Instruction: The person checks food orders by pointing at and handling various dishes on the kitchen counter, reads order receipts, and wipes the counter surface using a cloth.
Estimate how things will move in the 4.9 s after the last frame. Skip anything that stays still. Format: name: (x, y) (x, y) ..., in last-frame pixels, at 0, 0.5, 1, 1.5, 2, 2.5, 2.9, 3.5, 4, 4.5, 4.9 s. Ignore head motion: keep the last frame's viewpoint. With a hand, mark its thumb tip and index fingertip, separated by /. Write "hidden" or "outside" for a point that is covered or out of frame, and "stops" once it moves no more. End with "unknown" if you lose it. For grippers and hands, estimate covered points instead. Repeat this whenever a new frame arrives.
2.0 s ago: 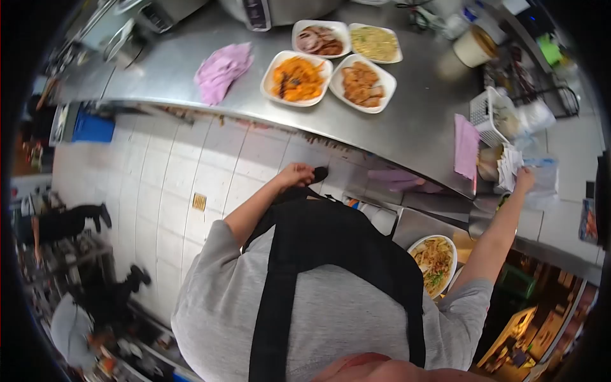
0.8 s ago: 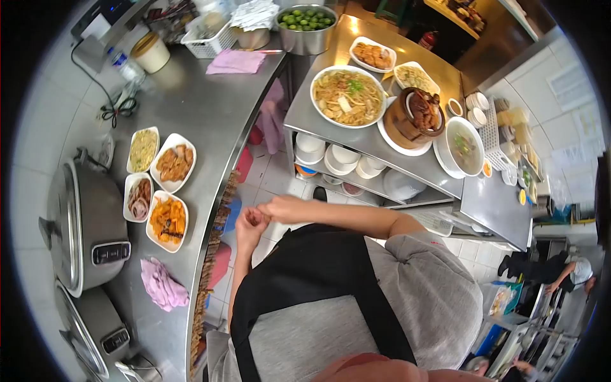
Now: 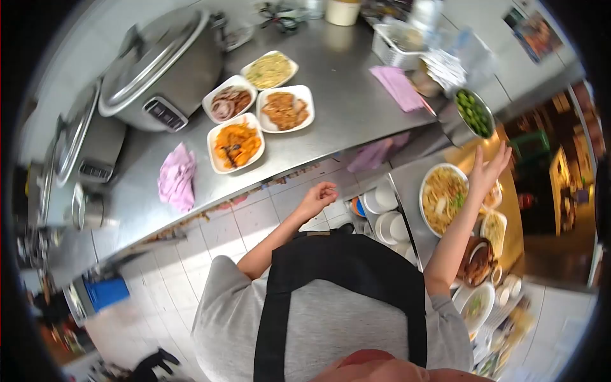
pink wiping cloth: (175, 178) (175, 178) (175, 178) (175, 178) (175, 178) (192, 166) (129, 150) (378, 381) outside (454, 378) outside
left hand: (333, 195)/(334, 185) (235, 178)/(240, 177) (279, 242)/(284, 237) (300, 235)/(303, 228) (201, 226)/(200, 217) (190, 176)/(189, 167) (121, 167)/(123, 164) (355, 377)/(369, 375) (422, 358)/(430, 355) (434, 369)/(440, 365) (435, 380)/(440, 376)
right hand: (476, 146)/(498, 141) (319, 141)/(325, 124) (340, 334)/(341, 335) (284, 342)/(286, 341) (308, 358)/(306, 359) (321, 350)/(325, 347) (325, 352)/(328, 349) (385, 376)/(387, 371) outside (462, 369)/(468, 365) outside

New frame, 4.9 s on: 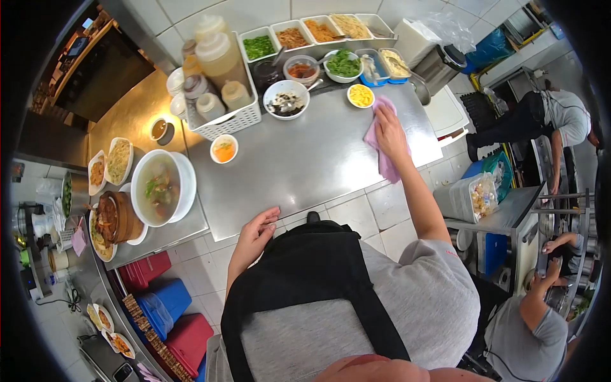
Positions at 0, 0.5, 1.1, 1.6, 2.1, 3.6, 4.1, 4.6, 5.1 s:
pink wiping cloth: (384, 139) (414, 152) (219, 197) (220, 196) (271, 176) (108, 305) (104, 299) (92, 291) (97, 288)
left hand: (273, 227)/(277, 210) (275, 244)/(276, 227) (205, 329)/(201, 317) (196, 338)/(192, 327) (195, 318)/(191, 307) (106, 349)/(105, 347) (103, 329)/(102, 328) (100, 321)/(100, 320) (103, 321)/(102, 319)
right hand: (378, 122)/(377, 108) (406, 144)/(417, 134) (204, 182)/(192, 168) (212, 185)/(199, 173) (265, 161)/(264, 143) (109, 312)/(106, 313) (103, 305)/(100, 306) (86, 299)/(84, 301) (93, 301)/(92, 299)

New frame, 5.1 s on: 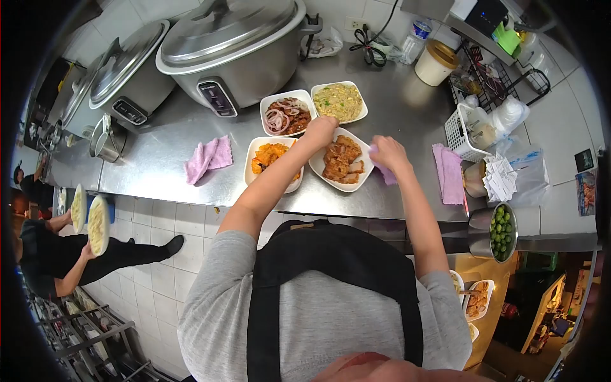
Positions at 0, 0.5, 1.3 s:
pink wiping cloth: (383, 162) (404, 185) (423, 202)
white square dish of fried meat pieces: (342, 159) (373, 173) (405, 144)
left hand: (330, 131)/(333, 128) (351, 155)/(354, 153) (384, 132)/(389, 132)
right hand: (375, 153)/(376, 144) (409, 175)/(404, 166) (435, 202)/(439, 193)

